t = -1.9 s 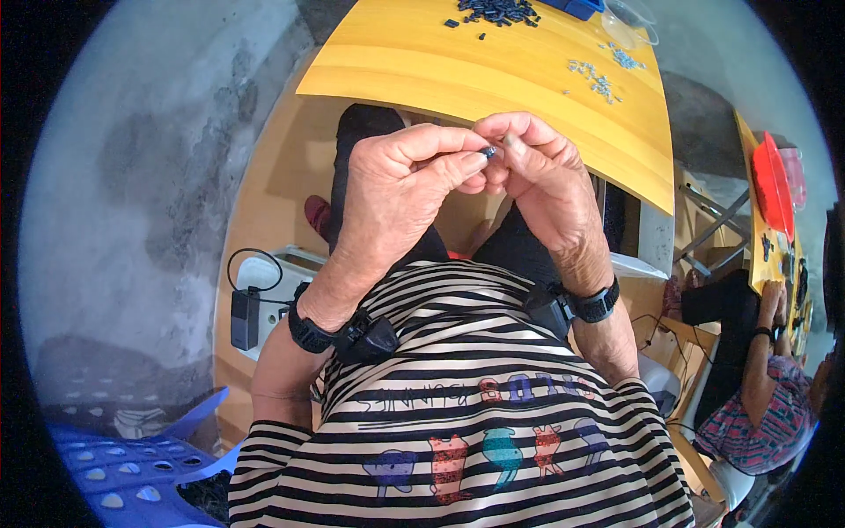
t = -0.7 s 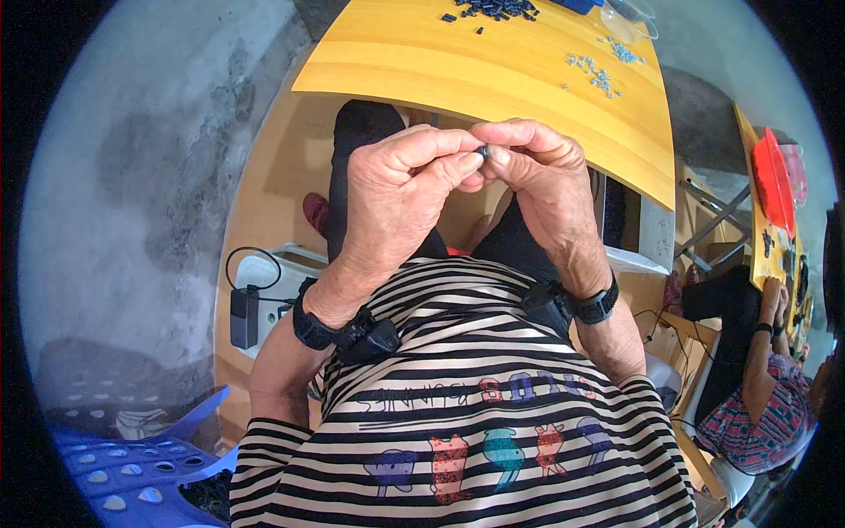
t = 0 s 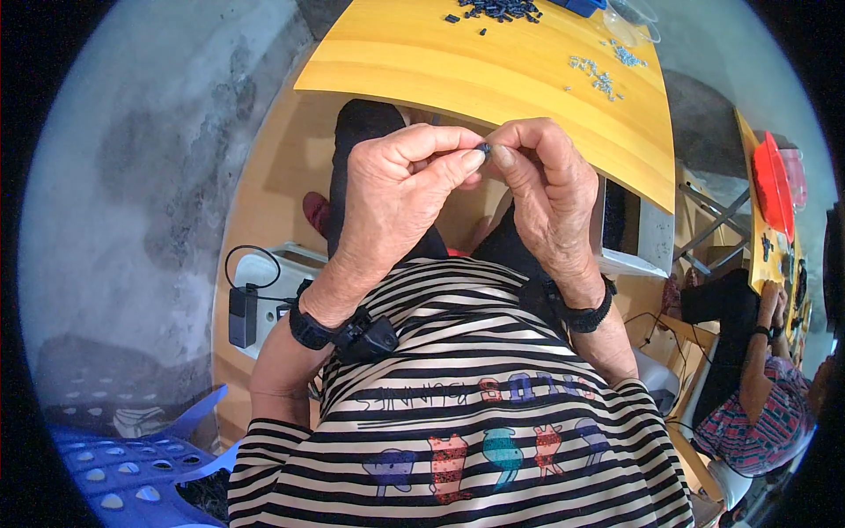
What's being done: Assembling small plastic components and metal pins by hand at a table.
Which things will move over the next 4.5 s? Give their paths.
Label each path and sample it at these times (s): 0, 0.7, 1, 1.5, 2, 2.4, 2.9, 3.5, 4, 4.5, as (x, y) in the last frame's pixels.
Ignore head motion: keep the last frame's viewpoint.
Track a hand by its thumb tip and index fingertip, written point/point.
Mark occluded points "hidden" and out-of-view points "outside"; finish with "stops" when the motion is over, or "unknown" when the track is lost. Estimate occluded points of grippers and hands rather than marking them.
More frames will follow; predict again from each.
dark blue plastic connector piece: (483, 149) (475, 154) (477, 165) (479, 167) (470, 171) (471, 170) (473, 169) (474, 168) (469, 172) (468, 178)
left hand: (476, 157)/(478, 144) (463, 162)/(470, 146) (464, 164)/(470, 156) (467, 166)/(475, 161) (470, 175)/(473, 169) (470, 171)/(473, 183) (467, 170)/(472, 191) (467, 172)/(471, 170) (468, 182)/(471, 165) (471, 187)/(470, 169)
right hand: (493, 156)/(502, 147) (487, 157)/(498, 149) (487, 164)/(498, 158) (488, 164)/(498, 156) (484, 171)/(491, 162) (479, 173)/(490, 162) (483, 175)/(487, 169) (491, 166)/(495, 160) (490, 173)/(491, 165) (483, 181)/(488, 175)

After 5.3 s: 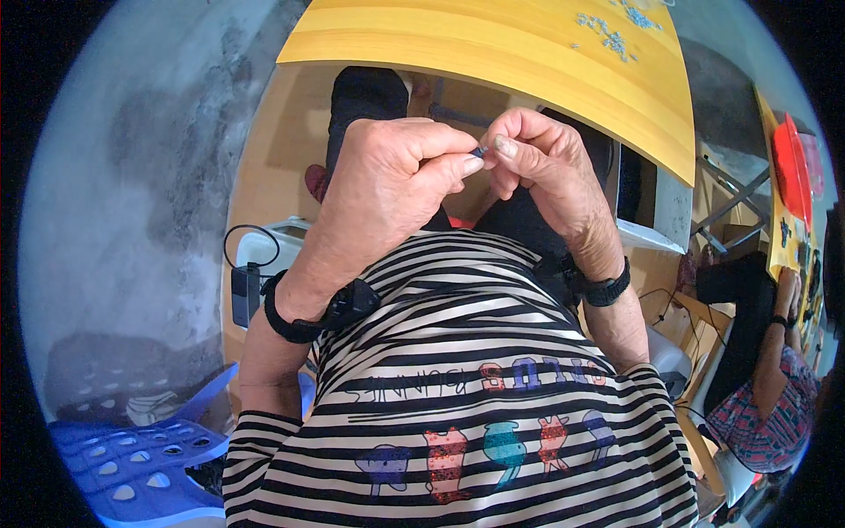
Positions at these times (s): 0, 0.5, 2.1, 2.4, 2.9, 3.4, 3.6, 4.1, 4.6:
dark blue plastic connector piece: (477, 153) (489, 158) (499, 147) (498, 149) (493, 142) (473, 133) (459, 118) (453, 121) (424, 123)
left hand: (468, 162)/(473, 153) (480, 167)/(487, 154) (485, 156)/(495, 137) (487, 161)/(497, 139) (486, 151)/(493, 138) (466, 139)/(474, 128) (458, 128)/(465, 115) (446, 127)/(458, 119) (419, 130)/(430, 122)
right hand: (497, 140)/(489, 150) (511, 142)/(501, 148) (516, 136)/(509, 140) (512, 140)/(508, 141) (500, 139)/(509, 141) (558, 107)/(561, 110) (610, 87)/(610, 89) (578, 51)/(578, 43) (596, 45)/(597, 46)

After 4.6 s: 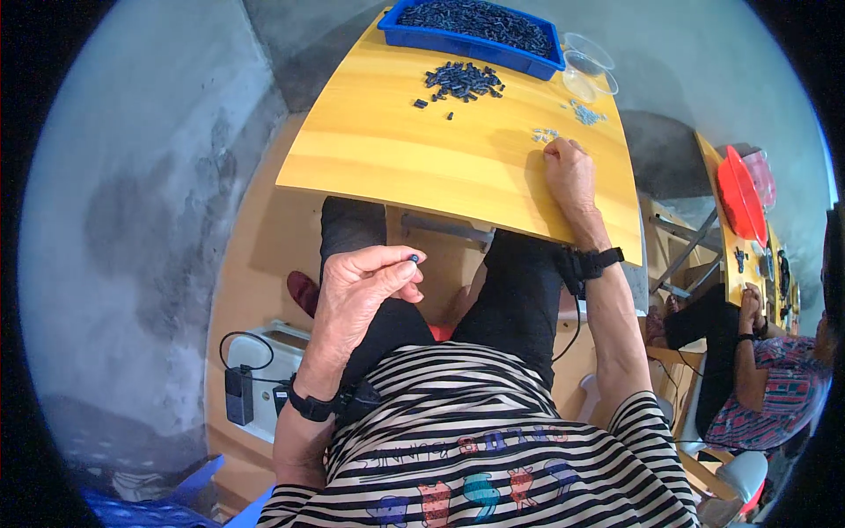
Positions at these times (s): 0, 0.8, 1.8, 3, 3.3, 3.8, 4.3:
dark blue plastic connector piece: (413, 259) (377, 244) (401, 258) (407, 261) (412, 254) (406, 251) (408, 260)
dark blue plastic connector piece: (450, 116) hidden (399, 260) hidden hidden (403, 248) (402, 249)
left hand: (410, 266)/(418, 256) (372, 249)/(382, 241) (397, 268)/(398, 251) (405, 268)/(406, 259) (411, 260)/(413, 252) (398, 260)/(405, 251) (390, 258)/(408, 254)
right hand: (549, 152)/(549, 153) (455, 113)/(458, 109) (422, 241)/(410, 244) (413, 251)/(414, 254) (418, 238)/(417, 247) (418, 258)/(405, 239) (405, 278)/(405, 236)

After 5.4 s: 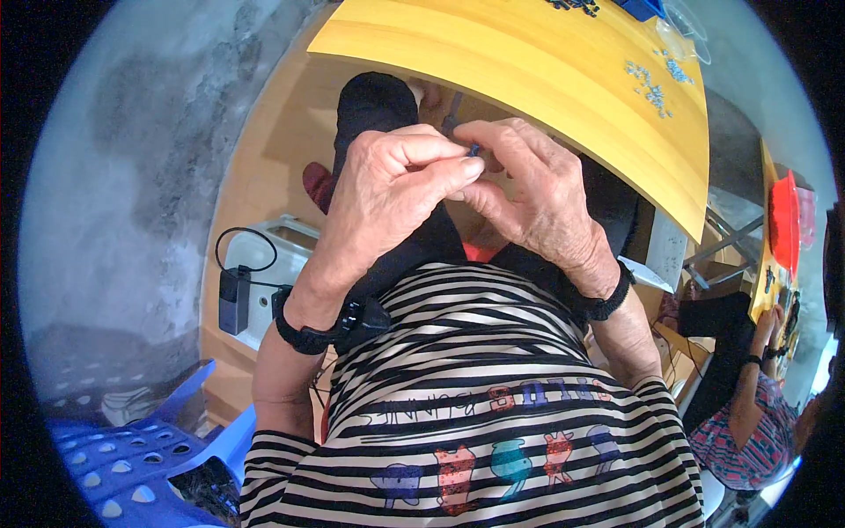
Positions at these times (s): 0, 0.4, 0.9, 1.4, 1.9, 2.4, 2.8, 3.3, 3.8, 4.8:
left hand: (469, 168)/(467, 171) (461, 184)/(458, 183) (449, 170)/(452, 169) (471, 73)/(467, 75) (475, 44)/(463, 46) (475, 72)/(460, 73) (489, 64)/(475, 64) (487, 64)/(475, 63) (477, 64)/(467, 65) (480, 34)/(476, 31)
right hand: (456, 188)/(471, 133) (461, 196)/(485, 178) (460, 180)/(480, 167) (481, 86)/(505, 77) (475, 54)/(503, 54) (474, 80)/(497, 78) (483, 73)/(506, 75) (482, 74)/(502, 73) (473, 79)/(496, 72) (710, 227)/(714, 216)

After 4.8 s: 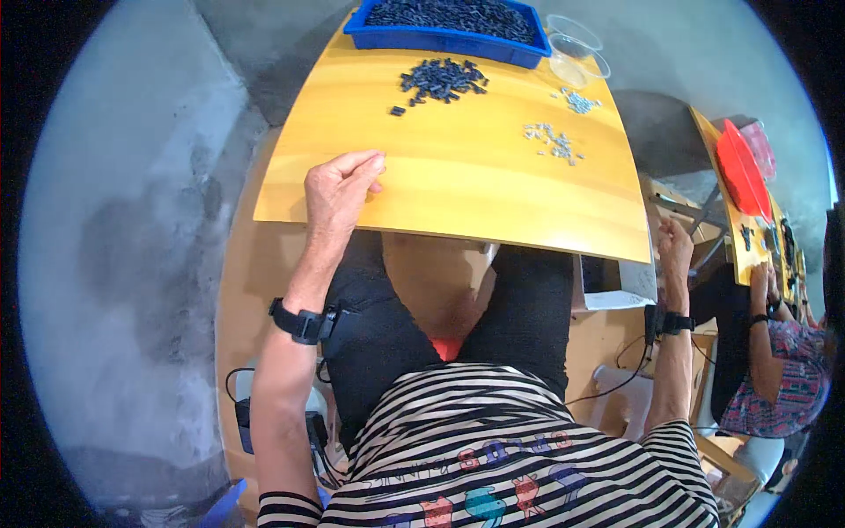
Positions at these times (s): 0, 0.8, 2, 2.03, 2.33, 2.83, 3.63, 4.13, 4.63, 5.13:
dark blue plastic connector piece: (397, 114) hidden hidden hidden hidden hidden hidden hidden (436, 232) (460, 248)
dark blue plastic connector piece: (399, 110) (399, 110) (399, 110) (399, 110) (399, 110) (413, 133) (441, 157) stops
small silver metal pin: hidden hidden hidden hidden hidden hidden (540, 151) (518, 164) (476, 215) (478, 233)
left hand: (382, 162)/(380, 157) (397, 121)/(396, 116) (370, 117)/(372, 113) (369, 120)/(372, 116) (371, 123)/(372, 116) (379, 128)/(380, 119) (405, 159)/(404, 152) (407, 186)/(408, 177) (433, 239)/(436, 226) (458, 258)/(456, 235)
right hand: (663, 227)/(664, 214) (496, 117)/(490, 119) (467, 110)/(474, 105) (466, 109)/(473, 103) (404, 120)/(398, 105) (417, 130)/(425, 126) (549, 146)/(549, 138) (525, 159)/(524, 163) (481, 213)/(469, 211) (490, 227)/(474, 227)

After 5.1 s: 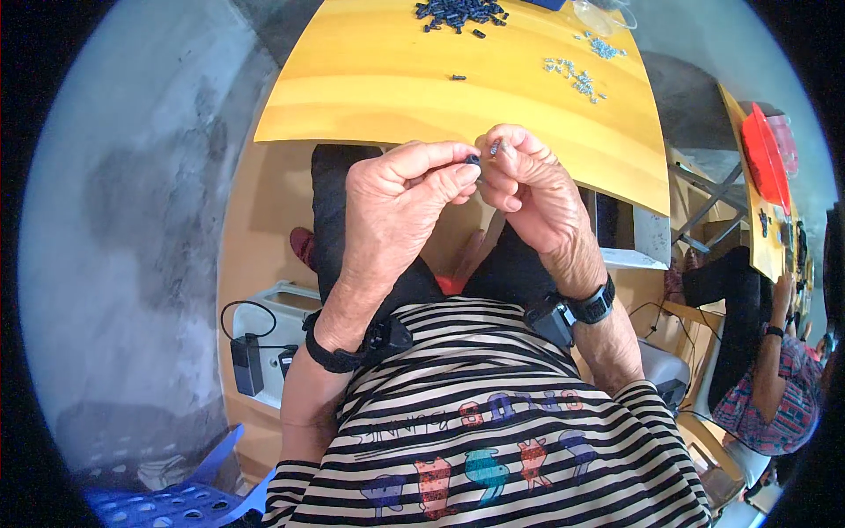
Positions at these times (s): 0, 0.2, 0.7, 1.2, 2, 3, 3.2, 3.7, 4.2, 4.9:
dark blue plastic connector piece: (473, 160) (478, 162) (462, 160) (468, 171) (470, 189) (459, 167) (459, 169) (450, 169) (439, 161) (394, 175)
small silver metal pin: (494, 149) (488, 156) (492, 156) (479, 172) (475, 188) hidden hidden hidden hidden hidden
left hand: (471, 171)/(469, 148) (474, 174)/(474, 152) (456, 171)/(457, 153) (460, 178)/(463, 159) (459, 192)/(464, 185) (455, 175)/(459, 160) (455, 178)/(460, 161) (448, 175)/(452, 163) (436, 169)/(441, 156) (393, 184)/(396, 172)
right hand: (507, 142)/(489, 141) (503, 148)/(486, 145) (499, 151)/(483, 152) (487, 162)/(472, 135) (476, 179)/(467, 159) (474, 157)/(448, 158) (469, 161)/(447, 160) (458, 163)/(438, 162) (445, 160)/(424, 156) (443, 249)/(419, 223)

